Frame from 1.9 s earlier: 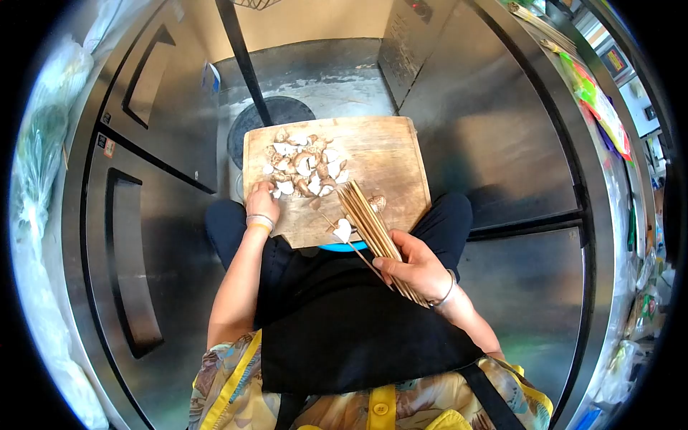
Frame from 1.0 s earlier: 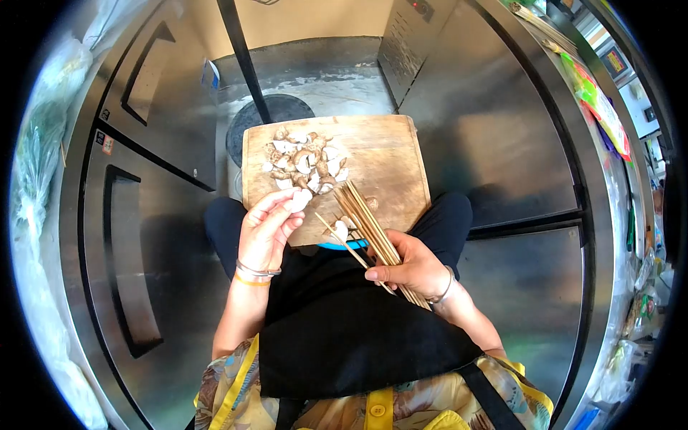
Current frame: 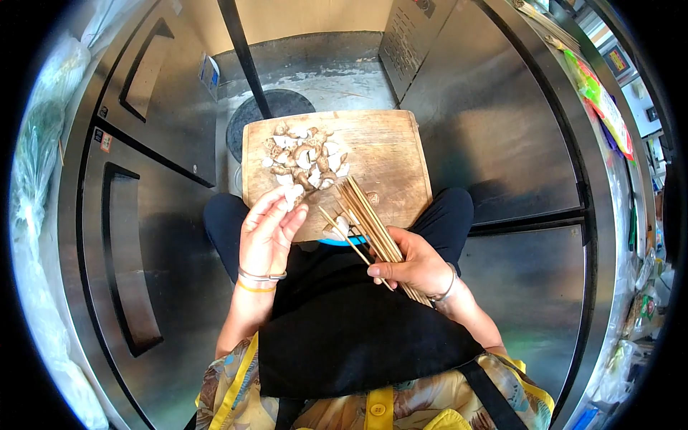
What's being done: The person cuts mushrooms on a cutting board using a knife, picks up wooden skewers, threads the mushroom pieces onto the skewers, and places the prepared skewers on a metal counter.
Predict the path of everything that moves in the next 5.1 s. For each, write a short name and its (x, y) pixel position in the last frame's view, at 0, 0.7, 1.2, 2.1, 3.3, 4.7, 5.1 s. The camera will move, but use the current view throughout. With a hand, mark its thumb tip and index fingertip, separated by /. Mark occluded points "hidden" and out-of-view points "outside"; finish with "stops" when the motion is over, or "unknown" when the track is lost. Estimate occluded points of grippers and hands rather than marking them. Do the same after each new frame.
bundle of wooden skewers: (380, 236) (384, 239) (390, 236) (425, 235) (371, 233) (370, 237) (370, 240)
mushroom piece: (295, 196) (316, 216) (393, 152) (519, 56) (300, 204) (303, 208) (313, 219)
left hand: (281, 201)/(287, 185) (326, 218)/(328, 208) (270, 178)/(267, 162) (534, 36)/(534, 39) (288, 209)/(300, 196) (292, 214)/(296, 200) (305, 225)/(308, 215)
right hand: (369, 271)/(372, 253) (373, 276)/(374, 255) (386, 268)/(384, 253) (420, 257)/(410, 250) (363, 271)/(362, 242) (359, 271)/(365, 254) (359, 273)/(366, 258)

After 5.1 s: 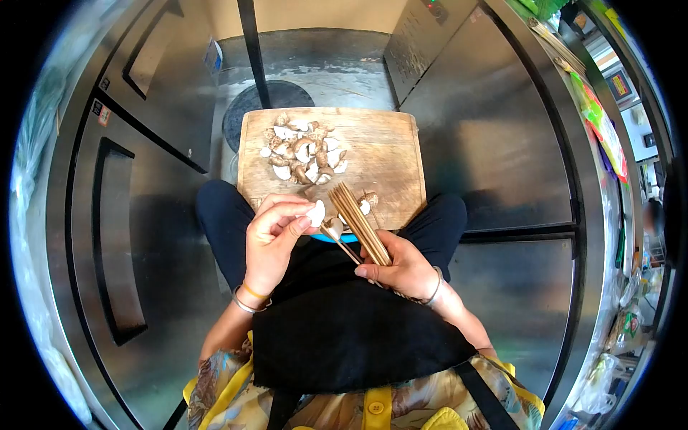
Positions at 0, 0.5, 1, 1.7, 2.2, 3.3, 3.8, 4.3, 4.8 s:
mushroom piece: (316, 213) (322, 218) (343, 222) (344, 220) hidden hidden hidden hidden hidden
mushroom piece: hidden hidden hidden hidden (286, 170) (304, 190) (305, 191) (311, 196) (305, 192)
left hand: (307, 219)/(312, 209) (316, 224)/(321, 212) (338, 226)/(339, 219) (275, 165)/(279, 156) (273, 178)/(281, 165) (302, 203)/(299, 186) (298, 200)/(298, 181) (305, 205)/(308, 184) (300, 201)/(299, 184)
right hand: (357, 271)/(364, 256) (357, 266)/(364, 251) (368, 248)/(366, 238) (368, 253)/(365, 227) (363, 253)/(368, 238) (362, 261)/(359, 242) stops

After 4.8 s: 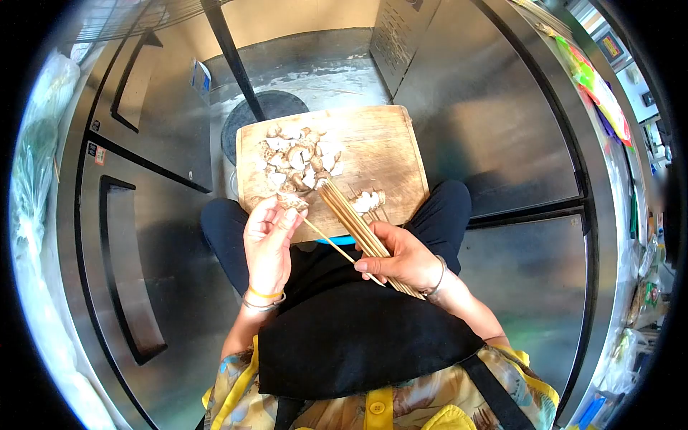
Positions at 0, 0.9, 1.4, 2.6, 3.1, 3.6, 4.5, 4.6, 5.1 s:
mushroom piece: (292, 202) (308, 214) (332, 218) (321, 225) (321, 227) (320, 227) hidden hidden hidden
mushroom piece: hidden hidden (275, 206) (292, 202) (292, 205) (292, 214) (330, 219) (323, 225) (319, 233)
left hand: (289, 212)/(286, 195) (307, 227)/(303, 210) (321, 223)/(323, 210) (293, 211)/(287, 185) (299, 219)/(285, 195) (297, 222)/(285, 204) (327, 232)/(330, 219) (312, 221)/(313, 210) (265, 195)/(259, 190)
right hand: (357, 265)/(356, 247) (357, 267)/(360, 251) (363, 256)/(359, 246) (355, 266)/(355, 251) (355, 269)/(356, 256) (354, 268)/(354, 254) (364, 251)/(366, 233) (365, 254)/(364, 242) (361, 264)/(359, 256)

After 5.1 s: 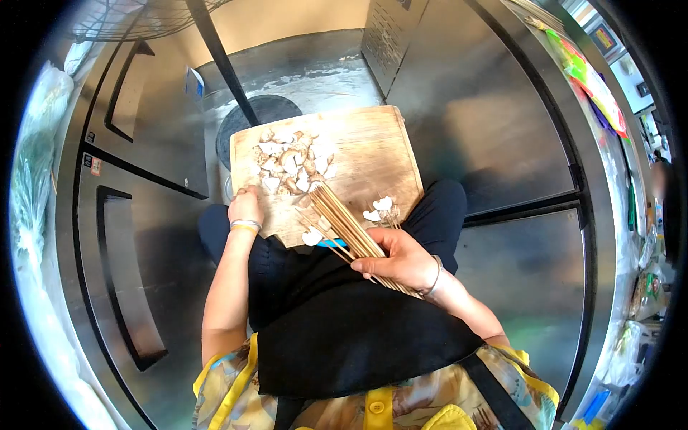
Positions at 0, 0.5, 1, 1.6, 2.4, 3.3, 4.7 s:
mushroom piece: (263, 207) (276, 210) (278, 214) (291, 226) (324, 217) (335, 218) hidden
mushroom piece: hidden hidden hidden hidden hidden (283, 188) (324, 217)
left hand: (259, 200)/(254, 195) (273, 220)/(275, 197) (283, 225)/(272, 205) (295, 238)/(289, 220) (331, 221)/(328, 208) (282, 194)/(280, 187) (320, 226)/(317, 210)
right hand: (355, 266)/(352, 259) (346, 262)/(343, 243) (344, 268)/(346, 256) (347, 274)/(348, 260) (359, 258)/(353, 255) (361, 255)/(359, 244) (357, 263)/(360, 252)

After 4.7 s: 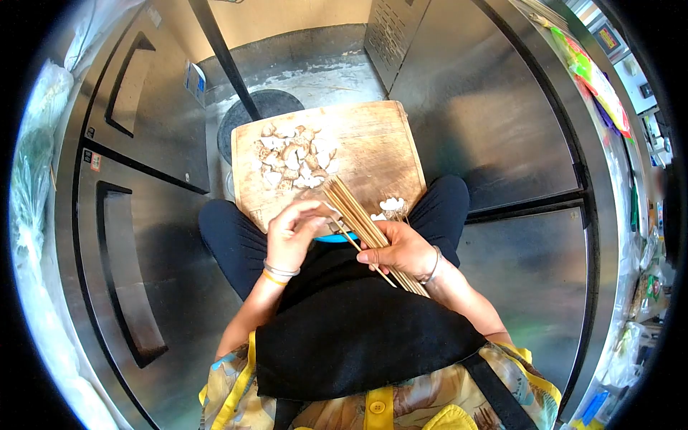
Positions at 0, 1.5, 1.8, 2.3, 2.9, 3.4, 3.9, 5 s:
mushroom piece: hidden (289, 198) (295, 198) (301, 204) (329, 210) (321, 211) (330, 209) (328, 205)
mushroom piece: hidden hidden hidden hidden hidden (289, 186) (301, 199) (304, 189)
left hand: (321, 222)/(319, 205) (285, 202)/(283, 183) (291, 204)/(293, 188) (301, 215)/(297, 198) (327, 219)/(326, 207) (287, 191)/(286, 180) (288, 191)/(297, 183) (292, 191)/(298, 182)
right hand: (359, 259)/(362, 248) (356, 261)/(352, 240) (355, 261)/(353, 242) (355, 260)/(351, 241) (363, 247)/(369, 226) (364, 251)/(362, 243) (365, 244)/(372, 229) (357, 256)/(355, 231)

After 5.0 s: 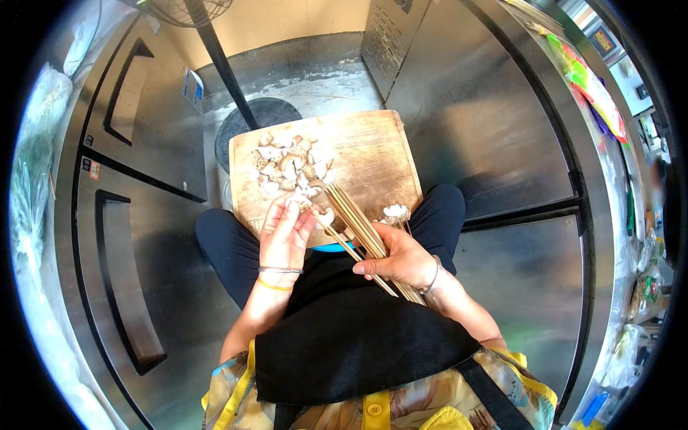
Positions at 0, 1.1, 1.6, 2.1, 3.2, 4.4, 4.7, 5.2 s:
bundle of wooden skewers: (371, 241) (373, 239) (377, 238) (430, 241) (445, 208) (363, 227) (362, 231) (361, 233)
mushroom piece: (301, 201) (305, 201) (331, 211) (378, 188) hidden hidden hidden hidden
left hand: (290, 204)/(295, 194) (302, 207)/(302, 192) (337, 219)/(331, 206) (371, 246)/(371, 245) (425, 213)/(429, 214) (286, 205)/(288, 197) stops
right hand: (354, 268)/(352, 242) (354, 260)/(357, 240) (360, 255)/(361, 235) (409, 219)/(411, 213) (434, 185)/(420, 193) (350, 230)/(350, 226) (346, 234)/(346, 227) (341, 237)/(343, 225)

